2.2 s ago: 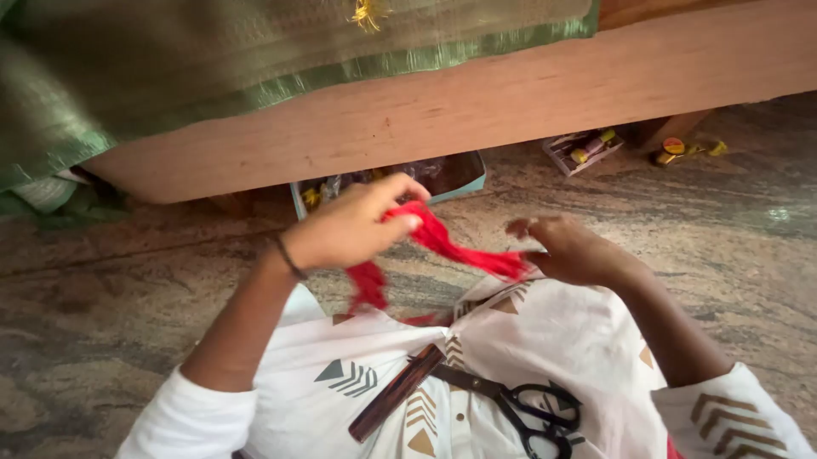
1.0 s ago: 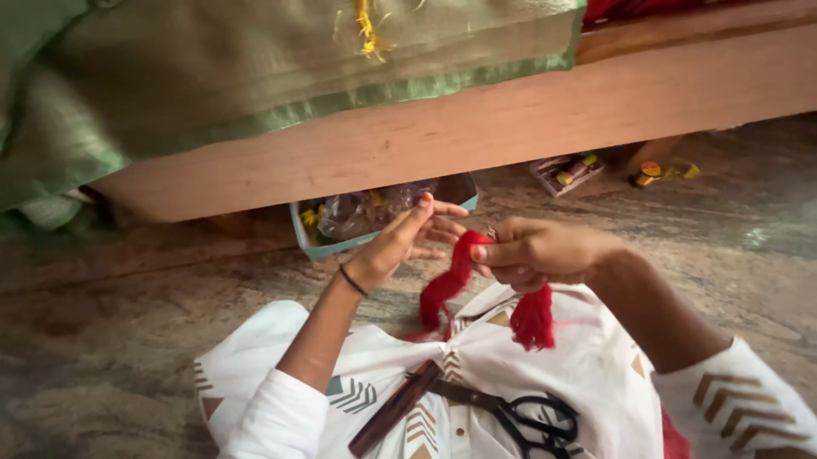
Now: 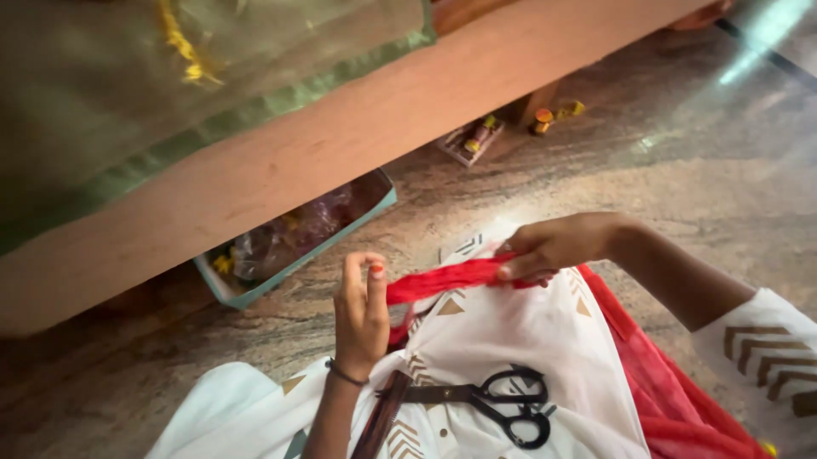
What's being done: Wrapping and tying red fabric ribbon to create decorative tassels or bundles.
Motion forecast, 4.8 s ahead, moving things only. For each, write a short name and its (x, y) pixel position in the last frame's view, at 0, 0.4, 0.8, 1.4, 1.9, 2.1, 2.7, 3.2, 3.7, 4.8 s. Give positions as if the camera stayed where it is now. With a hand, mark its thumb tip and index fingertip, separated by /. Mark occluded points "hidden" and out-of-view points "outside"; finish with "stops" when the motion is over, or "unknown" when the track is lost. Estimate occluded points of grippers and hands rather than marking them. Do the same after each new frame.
red silk thread bundle: (444, 278) (491, 306) (483, 302) (483, 302) (482, 319) (479, 319) (468, 340) (472, 343) (469, 333) (458, 340)
brown comb: (383, 414) hidden hidden hidden (539, 288) (548, 279) (461, 320) (510, 269) (609, 252) hidden
left hand: (378, 266)/(379, 263) (402, 327)/(399, 322) (399, 316)/(392, 310) (414, 306)/(411, 296) (411, 334)/(410, 326) (402, 340)/(398, 334) (426, 364)/(424, 362) (431, 377)/(426, 375) (400, 386)/(398, 384) (399, 388)/(397, 383)
right hand: (501, 276)/(507, 292) (575, 264)/(578, 277) (471, 375)/(458, 360) outside (556, 307)/(552, 276) (579, 300)/(575, 280) (520, 331)/(511, 316) (540, 291)/(532, 276) (610, 241)/(606, 233) (526, 317)/(526, 310)

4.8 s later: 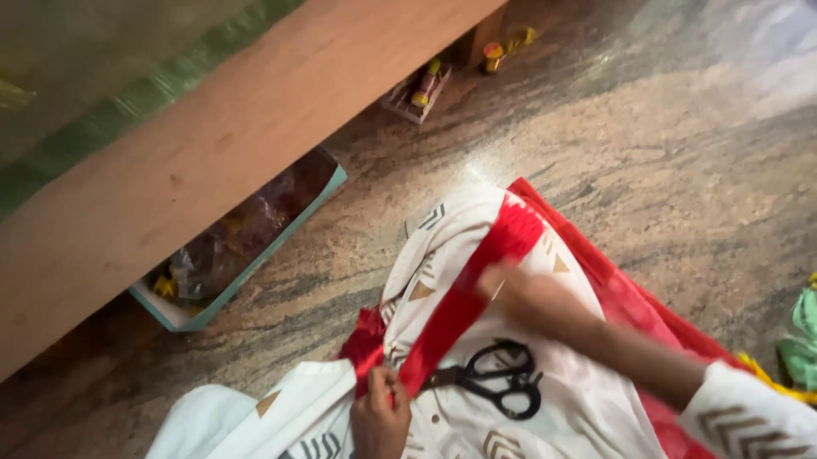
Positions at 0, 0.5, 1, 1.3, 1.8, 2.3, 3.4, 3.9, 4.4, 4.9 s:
red silk thread bundle: (449, 319) (450, 312) (460, 302) (456, 301) (456, 305) (459, 308) (452, 310) (456, 303) stops
brown comb: hidden (478, 270) (514, 217) (511, 224) hidden hidden hidden hidden hidden hidden
left hand: (395, 380)/(392, 376) (400, 375)/(397, 370) (407, 382)/(402, 379) (405, 381)/(402, 380) (401, 380)/(399, 379) (404, 381)/(401, 385) (405, 380)/(405, 380) stops
right hand: (518, 284)/(517, 277) (506, 285)/(505, 271) (526, 233)/(529, 225) (537, 234)/(537, 227) (539, 245)/(532, 238) (561, 205)/(563, 210) (533, 251)/(528, 240) (540, 248)/(512, 216) (528, 249)/(501, 235) (585, 204)/(575, 184)

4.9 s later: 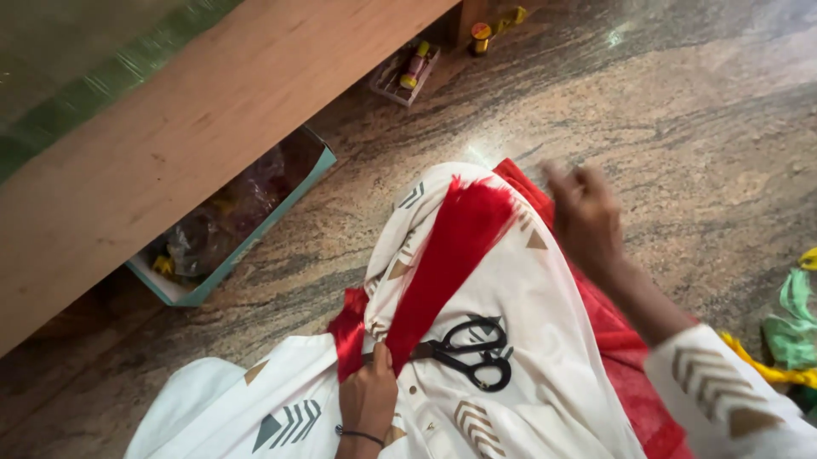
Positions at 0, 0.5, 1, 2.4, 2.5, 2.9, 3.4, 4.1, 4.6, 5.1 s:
red silk thread bundle: (430, 287) (431, 289) (432, 288) (356, 319) (350, 296) (303, 307) (281, 345) (424, 292) (426, 291) (429, 284)
brown comb: hidden (521, 209) (515, 201) hidden hidden hidden hidden hidden (571, 255) (553, 235)
left hand: (386, 357)/(383, 361) (390, 365)/(385, 363) (386, 358)/(383, 362) (294, 339)/(288, 337) (324, 337)/(315, 329) (327, 322)/(352, 336) (161, 304)/(197, 314) (330, 303)/(345, 312) stops
right hand: (558, 188)/(547, 167) (522, 220)/(511, 199) (512, 199)/(504, 187) (419, 284)/(425, 280) (399, 246)/(414, 247) (311, 284)/(296, 266) (310, 346)/(317, 347) (591, 290)/(601, 286) (558, 275)/(585, 258) (521, 244)/(511, 226)

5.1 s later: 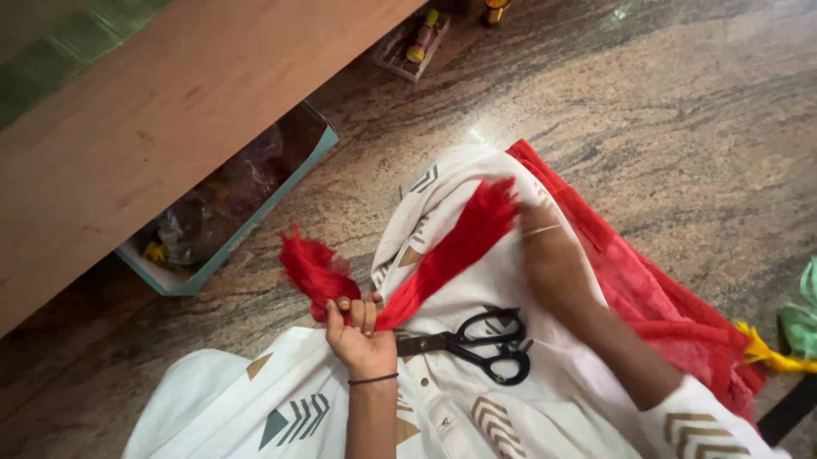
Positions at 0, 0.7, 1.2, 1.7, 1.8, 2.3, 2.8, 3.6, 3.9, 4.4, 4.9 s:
red silk thread bundle: (431, 274) (465, 265) (481, 253) (475, 259) (472, 261) (468, 266) (450, 284) (454, 278) (452, 287) (328, 298) outside
brown comb: (558, 225) (522, 185) (556, 158) (577, 137) (575, 140) (561, 157) (522, 230) (586, 172) (595, 212) hidden hidden
left hand: (329, 300)/(346, 309) (379, 286)/(398, 303) (401, 265)/(421, 286) (387, 273)/(407, 296) (382, 272)/(404, 293) (371, 292)/(393, 310) (349, 299)/(370, 320) (350, 301)/(372, 326) (347, 306)/(369, 324) (193, 251)/(244, 283) outside/(106, 167)
right hand: (527, 235)/(517, 217) (552, 207)/(563, 203) (573, 180)/(583, 175) (569, 207)/(568, 196) (542, 229)/(534, 222) (568, 208)/(566, 207) (561, 229)/(554, 220) (600, 226)/(595, 216) (602, 239)/(598, 234) (587, 243)/(589, 238) (113, 290)/(104, 267)

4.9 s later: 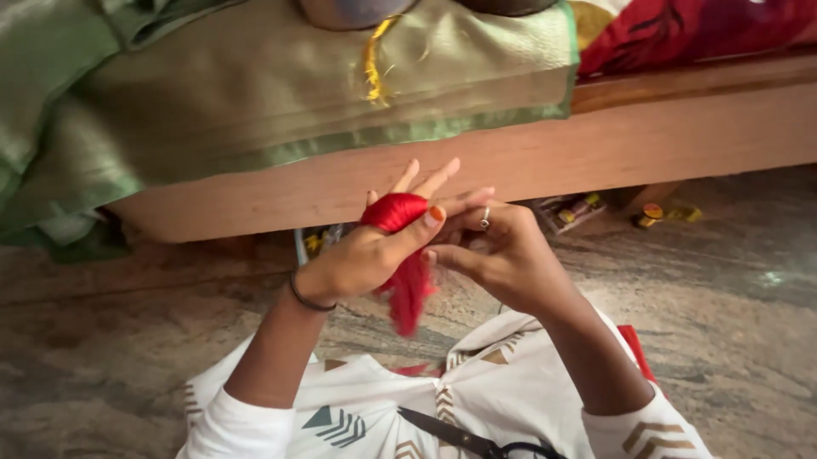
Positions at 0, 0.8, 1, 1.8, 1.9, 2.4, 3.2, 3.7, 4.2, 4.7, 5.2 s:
red silk thread bundle: (401, 229) (366, 217) (363, 217) (359, 210) (359, 208) (355, 201) (360, 200) (343, 202) (324, 199) (345, 230) (291, 259)
left hand: (441, 219)/(483, 203) (396, 196)/(433, 188) (391, 196)/(419, 183) (387, 185)/(404, 171) (387, 184)/(405, 172) (385, 179)/(392, 154) (393, 179)/(408, 161) (372, 175)/(387, 151) (342, 166)/(386, 191) (390, 201)/(416, 212) (316, 209)/(340, 214)
right hand: (433, 257)/(430, 243) (430, 245)/(420, 233) (418, 258)/(409, 254) (428, 251)/(437, 252) (426, 242)/(423, 234) (430, 253)/(422, 250) (420, 248)/(435, 254) (424, 251)/(416, 252) (457, 354)/(429, 340) (450, 284)/(438, 261) (434, 326)/(425, 336)

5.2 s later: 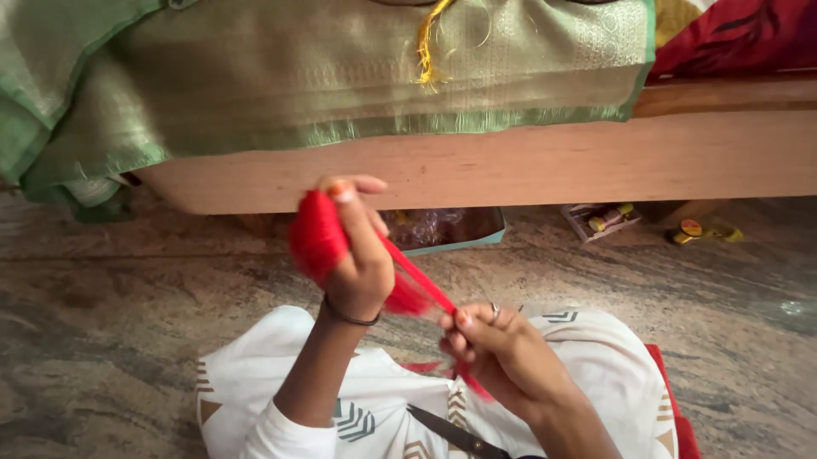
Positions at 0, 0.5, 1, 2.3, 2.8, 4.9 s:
red silk thread bundle: (319, 236) (343, 246) (377, 263) (366, 283) (385, 317) hidden
left hand: (353, 184)/(376, 191) (372, 193)/(392, 210) (432, 222)/(440, 232) (387, 241)/(414, 251) (430, 277)/(441, 273) unknown
right hand: (460, 317)/(450, 327) (488, 361)/(484, 366) (445, 303)/(428, 306) (474, 353)/(466, 383) (449, 337)/(425, 318) unknown

